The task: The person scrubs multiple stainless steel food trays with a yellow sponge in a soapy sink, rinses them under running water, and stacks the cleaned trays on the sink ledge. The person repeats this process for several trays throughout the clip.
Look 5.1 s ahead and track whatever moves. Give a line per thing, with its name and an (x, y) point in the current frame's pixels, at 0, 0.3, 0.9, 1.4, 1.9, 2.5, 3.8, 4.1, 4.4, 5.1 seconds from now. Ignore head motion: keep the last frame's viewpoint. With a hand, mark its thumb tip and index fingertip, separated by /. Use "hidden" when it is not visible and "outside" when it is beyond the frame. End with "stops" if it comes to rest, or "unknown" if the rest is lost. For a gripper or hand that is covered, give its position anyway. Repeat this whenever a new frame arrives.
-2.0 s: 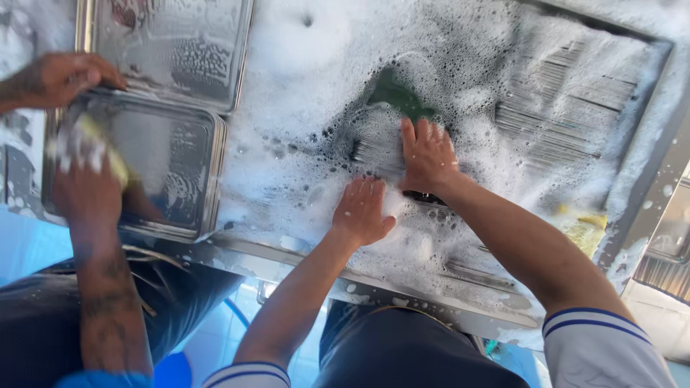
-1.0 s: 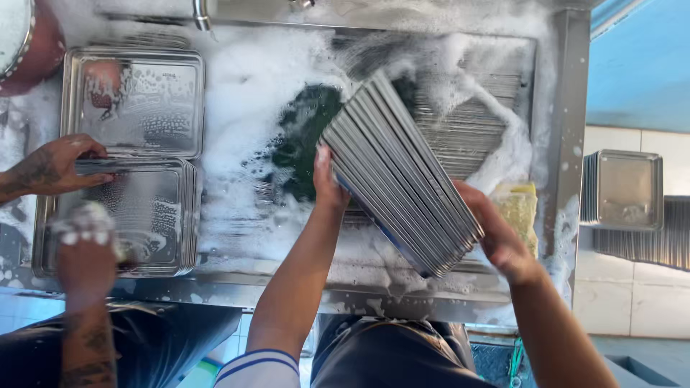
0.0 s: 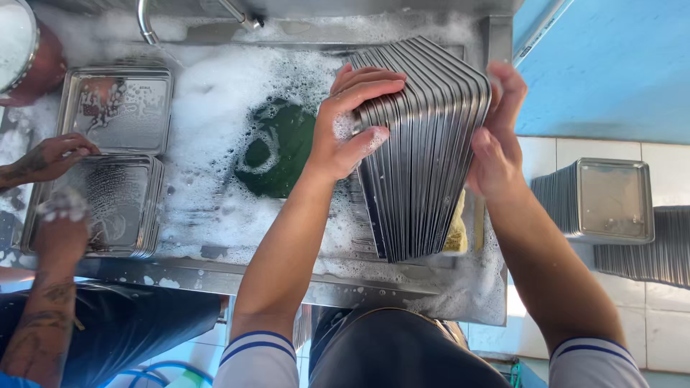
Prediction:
stack of steel trays: (418, 145) (419, 152) (406, 166) (410, 168) (417, 167) (400, 153) (393, 186) stops
yellow sponge: (456, 228) (456, 228) (456, 228) (456, 228) (456, 228) (456, 228) (239, 110) (54, 77) outside outside
left hand: (389, 135)/(403, 86) (425, 123)/(425, 80) (425, 123)/(424, 78) (426, 130)/(431, 89) (432, 137)/(435, 97) (294, 166)/(320, 129) (225, 132)/(198, 118) (68, 91)/(30, 94) outside outside
right hand: (479, 146)/(488, 75) (446, 132)/(470, 79) (422, 147)/(468, 87) (427, 148)/(474, 99) (436, 155)/(488, 106) (319, 223)/(327, 158) (231, 105)/(224, 73) (67, 86)/(42, 53) outside (23, 89)/(9, 80)

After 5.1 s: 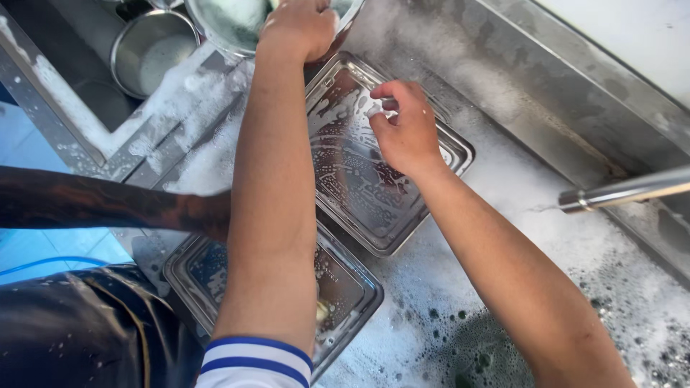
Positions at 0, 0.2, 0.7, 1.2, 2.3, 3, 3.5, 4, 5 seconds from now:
yellow sponge: (373, 49) (375, 37) (378, 10) (562, 128) outside outside outside outside outside
left hand: (326, 15)/(323, 10) (341, 3)/(324, 5) (417, 63)/(388, 36) (532, 139)/(502, 106) outside outside outside outside outside
right hand: (377, 115)/(376, 96) (377, 106)/(381, 84) (396, 99)/(407, 80) (508, 171)/(471, 148) outside outside outside outside outside

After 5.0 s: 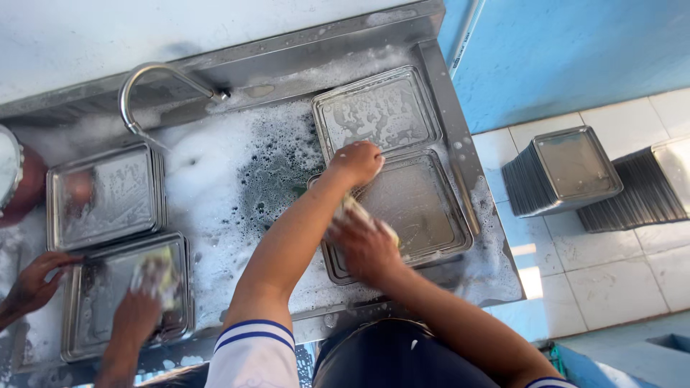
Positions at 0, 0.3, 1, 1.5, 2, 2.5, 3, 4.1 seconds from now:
yellow sponge: (361, 221) (423, 178) (531, 205) (369, 225) (338, 232) (401, 221) (361, 228) (501, 193)
steel tray: (397, 213) (397, 213) (420, 155) (385, 206) (387, 199) (408, 95) (383, 118) (383, 118)
steel tray: hidden hidden (400, 219) (400, 219) (400, 219) (400, 219) (400, 219) (390, 197)
left hand: (380, 156)/(373, 161) (374, 164)/(369, 164) (362, 149)/(367, 134) (350, 174)/(326, 164) (344, 159)/(327, 170) (362, 126)/(365, 113) (375, 166)/(374, 164) (396, 254)/(409, 228)
right hand: (353, 253)/(333, 229) (410, 206)/(409, 178) (556, 219)/(540, 188) (381, 256)/(361, 230) (354, 275)/(330, 249) (407, 253)/(390, 226) (369, 261)/(350, 243) (507, 193)/(515, 164)

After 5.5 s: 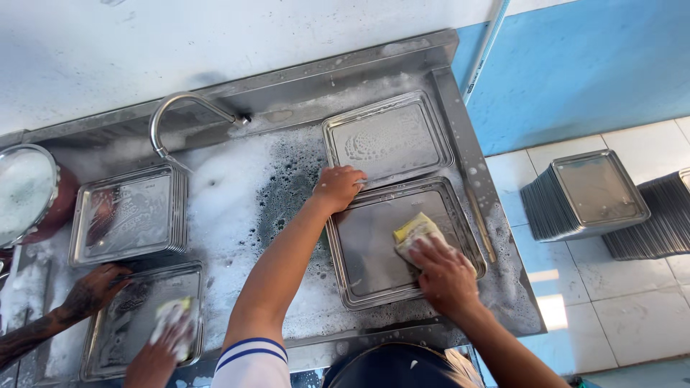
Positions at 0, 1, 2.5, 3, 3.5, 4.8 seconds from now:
yellow sponge: (420, 239) (551, 207) (405, 207) (408, 202) (472, 272) (451, 219)
steel tray: (403, 240) (421, 191) (414, 102) (386, 139) stops
left hand: (364, 185)/(366, 177) (400, 226)/(406, 206) (366, 147)/(348, 136) (375, 188)/(371, 188) (372, 195)/(363, 180) (404, 222)/(406, 197)
right hand: (429, 270)/(416, 244) (561, 210)/(560, 184) (400, 235)/(393, 214) (405, 236)/(398, 216) (482, 270)/(469, 255) (462, 229)/(458, 211)

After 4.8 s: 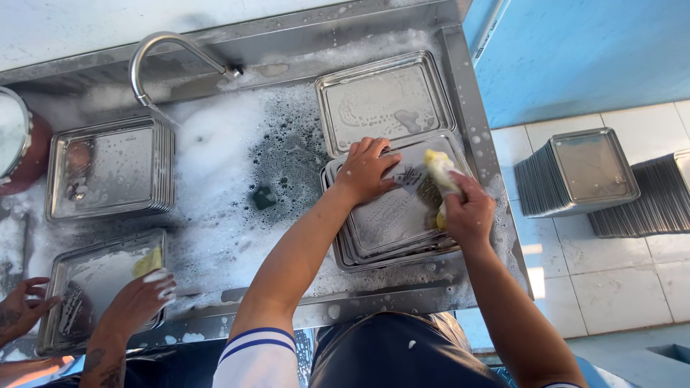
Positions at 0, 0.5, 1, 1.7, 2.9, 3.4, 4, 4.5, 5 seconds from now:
yellow sponge: (442, 183) (441, 184) (438, 181) (451, 155) (392, 176) (447, 235) (496, 218) (542, 180) (384, 244)
steel tray: (401, 196) (401, 195) (403, 191) (413, 191) (385, 89) (382, 103) stops
steel tray: hidden hidden hidden hidden (404, 207) (404, 207) (399, 207) (417, 194) (409, 221)
left hand: (395, 185)/(397, 160) (384, 168)/(383, 157) (390, 173)/(391, 167) (381, 143)/(366, 148) (369, 163)/(363, 163) (387, 165)/(386, 154) (333, 215)/(314, 203) (330, 193)/(348, 178) (382, 208)/(381, 170)
right hand: (452, 194)/(450, 175) (452, 195)/(449, 174) (447, 197)/(443, 175) (441, 172)/(436, 149) (385, 207)/(374, 193) (458, 243)/(450, 224) (511, 213)/(493, 186) (555, 190)/(548, 160) (403, 277)/(381, 257)

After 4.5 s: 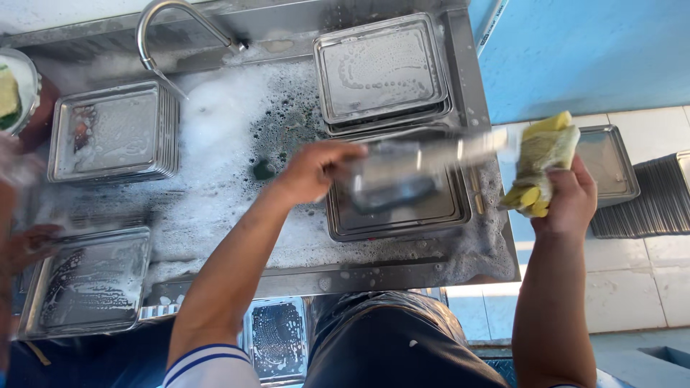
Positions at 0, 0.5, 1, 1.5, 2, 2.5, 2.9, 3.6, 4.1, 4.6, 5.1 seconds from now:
yellow sponge: (542, 165) (380, 219) (434, 184) (420, 186) (418, 179) (415, 177) (384, 189) (398, 237) (420, 165) (387, 160) (547, 194)
steel tray: (415, 164) (405, 193) (397, 203) (399, 213) (401, 209) (401, 209) (401, 210) (418, 195) (398, 65) (390, 53) (390, 53)
steel tray: hidden hidden hidden hidden hidden hidden hidden hidden (411, 182) (411, 182) (429, 131)
left hand: (331, 164)/(349, 149) (381, 185)/(383, 146) (403, 225)/(408, 213) (402, 239)/(405, 235) (376, 255)/(380, 247) (357, 260)/(362, 256) (420, 209)/(447, 182) (392, 167)/(387, 163) (386, 113)/(389, 107) (381, 137)/(378, 135) (374, 114)/(377, 103)
right hand: (554, 174)/(550, 145) (396, 252)/(376, 231) (439, 193)/(440, 171) (426, 202)/(426, 176) (419, 208)/(417, 181) (417, 209)/(415, 182) (391, 236)/(388, 215) (419, 265)/(413, 247) (406, 194)/(415, 163) (374, 193)/(366, 165) (562, 208)/(557, 178)

